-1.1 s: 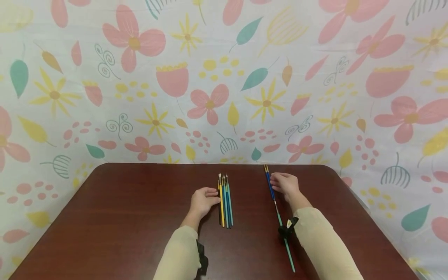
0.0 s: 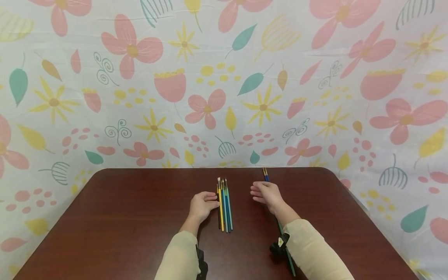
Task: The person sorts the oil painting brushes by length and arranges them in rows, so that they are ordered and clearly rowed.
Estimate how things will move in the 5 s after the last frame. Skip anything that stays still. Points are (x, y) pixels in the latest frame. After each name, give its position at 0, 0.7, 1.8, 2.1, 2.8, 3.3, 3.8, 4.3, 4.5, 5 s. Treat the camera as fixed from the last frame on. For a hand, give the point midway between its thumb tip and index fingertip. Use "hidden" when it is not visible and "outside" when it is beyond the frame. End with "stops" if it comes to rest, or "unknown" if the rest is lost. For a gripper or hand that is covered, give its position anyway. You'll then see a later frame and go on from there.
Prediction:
long green paintbrush: (230, 205) (230, 205) (230, 205) (230, 205) (229, 205) (229, 204) (230, 204) (234, 203) (237, 203) (249, 201)
right hand: (262, 182) (249, 187) (241, 189) (238, 190) (233, 191) (235, 192) (235, 191) (239, 189) (243, 189) (254, 187)

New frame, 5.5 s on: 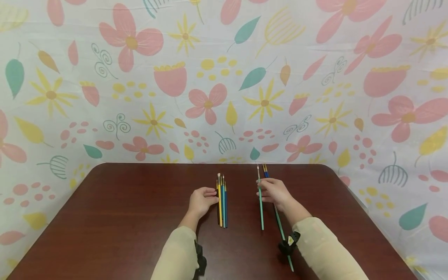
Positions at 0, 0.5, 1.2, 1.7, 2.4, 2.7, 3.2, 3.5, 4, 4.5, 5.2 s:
long green paintbrush: (260, 198) (270, 198) (289, 210) (289, 222) (287, 229) (286, 231) stops
long green paintbrush: (283, 234) (283, 234) (283, 234) (283, 234) (283, 234) (283, 234) (283, 234) (283, 234) (283, 234) (268, 235) (269, 231)
right hand: (266, 181) (276, 181) (292, 189) (292, 196) (288, 205) (287, 207) (287, 208) (287, 207) (282, 203) (273, 204) (270, 217)

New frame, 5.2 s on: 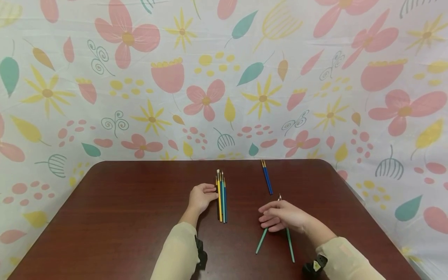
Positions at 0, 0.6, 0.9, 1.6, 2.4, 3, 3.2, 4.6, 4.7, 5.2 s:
long green paintbrush: (268, 225) (274, 228) (279, 230) stops
right hand: (270, 212) (271, 224) (278, 222) (273, 190) (248, 181) (235, 182) (235, 183) (231, 184) (232, 184) (237, 183)

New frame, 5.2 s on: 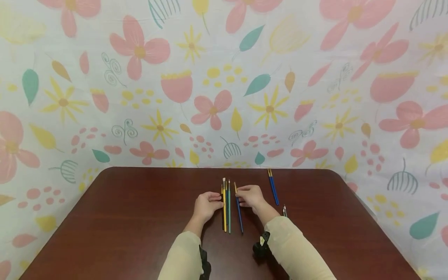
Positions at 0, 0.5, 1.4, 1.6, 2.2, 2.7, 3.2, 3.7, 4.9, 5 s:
short blue paintbrush: (239, 208) (245, 205) (257, 200) (260, 196) (270, 191) (274, 188) stops
right hand: (243, 192) (250, 189) (263, 184) (266, 182) (277, 177) (282, 174) (283, 174) (283, 174) (281, 175) (280, 176)

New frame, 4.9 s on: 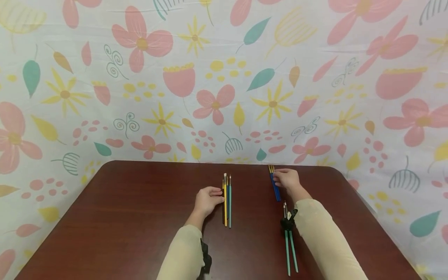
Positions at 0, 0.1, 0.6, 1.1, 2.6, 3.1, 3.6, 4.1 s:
long green paintbrush: (230, 201) (230, 201) (230, 201) (230, 201) (230, 201) (229, 202) (232, 202) (241, 205)
right hand: (282, 171) (281, 172) (271, 174) (260, 178) (239, 186) (235, 186) (237, 185) (245, 185)

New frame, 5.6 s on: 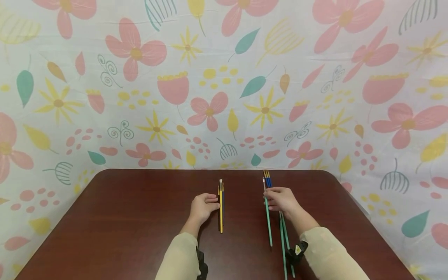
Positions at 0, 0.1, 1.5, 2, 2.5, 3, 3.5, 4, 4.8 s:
long green paintbrush: (267, 212) (269, 212) (292, 226) (292, 234) (289, 238) (288, 242) stops
right hand: (273, 191) (274, 191) (297, 204) (296, 213) (292, 217) (288, 220) (289, 218) (290, 208) (268, 194)

